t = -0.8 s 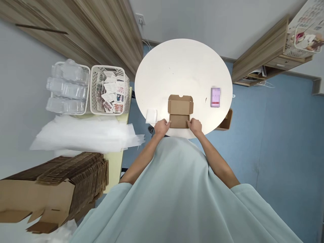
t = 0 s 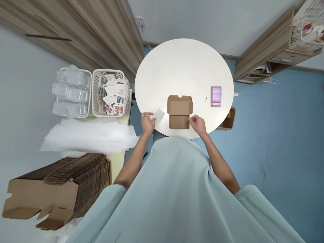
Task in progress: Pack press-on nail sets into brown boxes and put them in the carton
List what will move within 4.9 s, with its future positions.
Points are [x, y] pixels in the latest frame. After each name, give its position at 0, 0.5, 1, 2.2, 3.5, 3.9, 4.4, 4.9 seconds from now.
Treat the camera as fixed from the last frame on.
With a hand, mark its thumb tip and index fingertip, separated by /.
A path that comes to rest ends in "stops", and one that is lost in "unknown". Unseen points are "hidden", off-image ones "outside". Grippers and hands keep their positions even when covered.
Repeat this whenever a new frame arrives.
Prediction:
small brown cardboard box: [179, 116] [180, 114] [180, 114] [179, 113] [179, 120] [178, 121] [181, 123] [181, 122]
white foam-wrapped packet: [157, 115] [179, 121] [180, 122] [179, 119] hidden hidden hidden hidden
left hand: [155, 119]/[153, 115] [176, 121]/[176, 115] [177, 121]/[175, 117] [173, 111]/[165, 98] [169, 130]/[172, 127] [170, 129]/[171, 124] [171, 125]/[171, 123] [171, 122]/[171, 120]
right hand: [189, 119]/[190, 121] [184, 120]/[184, 118] [185, 121]/[184, 122] [188, 109]/[193, 100] [190, 129]/[187, 127] [188, 128]/[187, 125] [191, 124]/[191, 123] [191, 120]/[190, 119]

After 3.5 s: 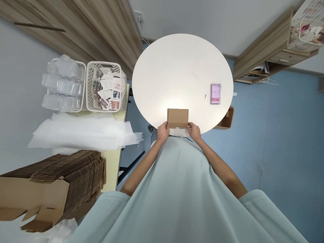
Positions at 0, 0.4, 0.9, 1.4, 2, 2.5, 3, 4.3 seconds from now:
small brown cardboard box: [178, 117] [177, 118] [179, 120] [179, 119] [179, 115] [181, 125] [189, 136] [258, 141]
left hand: [167, 127]/[171, 124] [168, 126]/[169, 121] [170, 122]/[170, 119] [169, 118]/[170, 117] [168, 113]/[169, 114] [172, 129]/[171, 127] [180, 144]/[177, 138] [253, 143]/[244, 139]
right hand: [188, 126]/[186, 124] [187, 125]/[185, 123] [190, 121]/[189, 120] [190, 117]/[189, 116] [190, 111]/[187, 113] [193, 128]/[189, 124] [202, 144]/[199, 137] [275, 153]/[265, 149]

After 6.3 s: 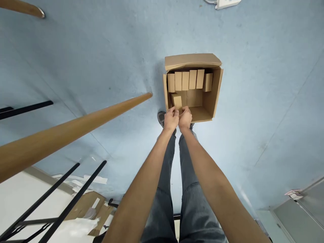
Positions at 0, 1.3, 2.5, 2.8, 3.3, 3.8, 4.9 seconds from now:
left hand: [177, 111]/[176, 107] [182, 217]/[188, 197] unknown
right hand: [177, 111]/[180, 110] [186, 228]/[182, 185] unknown

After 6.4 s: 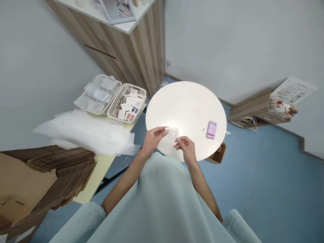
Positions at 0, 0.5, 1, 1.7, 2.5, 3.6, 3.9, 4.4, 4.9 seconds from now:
card of reddish-brown press-on nails: [173, 133] [163, 135] [147, 131] [147, 128] [150, 131] [150, 134] [152, 133] [159, 134] [162, 136]
left hand: [170, 130]/[168, 129] [157, 131]/[167, 124] [147, 129]/[150, 120] [137, 123]/[140, 124] [139, 128]/[143, 134] [145, 131]/[150, 135] [147, 134]/[149, 136] [156, 135]/[154, 135] [160, 136]/[157, 135]
right hand: [177, 138]/[176, 140] [166, 137]/[167, 143] [143, 138]/[148, 140] [150, 130]/[153, 133] [149, 138]/[157, 126] [142, 140]/[151, 118] [146, 142]/[165, 116] [155, 141]/[165, 119] [160, 140]/[162, 124]

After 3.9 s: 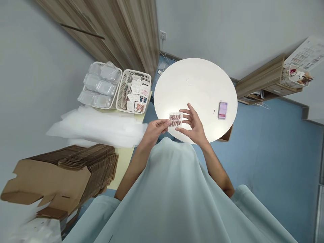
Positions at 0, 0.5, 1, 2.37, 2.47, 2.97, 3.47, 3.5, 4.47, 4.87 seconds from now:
clear hinged plastic case: hidden hidden hidden [96, 87] [96, 87] [98, 86] [142, 103] [145, 104] [182, 121] [181, 123]
left hand: [172, 121]/[171, 124] [180, 122]/[175, 121] [178, 122]/[174, 122] unknown
right hand: [174, 129]/[188, 100] [180, 128]/[188, 103] [178, 126]/[178, 109] [142, 119]/[144, 102] [140, 118]/[143, 102] [141, 119]/[144, 103] [148, 108]/[155, 100] [151, 107]/[157, 101] [183, 127]/[182, 118] [181, 134]/[180, 122]

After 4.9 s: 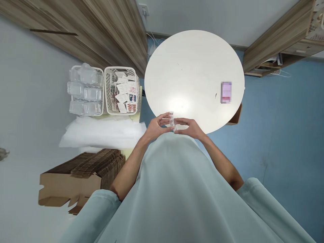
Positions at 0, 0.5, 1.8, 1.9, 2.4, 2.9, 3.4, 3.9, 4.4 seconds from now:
card of reddish-brown press-on nails: [170, 115] [170, 115] [170, 115] [170, 115] [170, 115] [172, 112] [167, 118] [168, 123] [166, 125]
clear hinged plastic case: [172, 122] [171, 125] [155, 121] [150, 121] [141, 123] [147, 118] [165, 111] [167, 114] [165, 116]
left hand: [175, 128]/[171, 113] [168, 130]/[168, 114] [153, 125]/[151, 115] [148, 125]/[146, 116] [140, 127]/[137, 120] [146, 123]/[145, 114] [160, 116]/[161, 107] [161, 118]/[163, 107] [159, 119]/[161, 109]
right hand: [174, 133]/[173, 119] [177, 128]/[177, 121] [168, 108]/[166, 109] [167, 110]/[169, 108] [170, 116]/[171, 112] [175, 111]/[175, 110] [169, 116]/[172, 114] [169, 120]/[169, 117] [169, 118]/[170, 116]

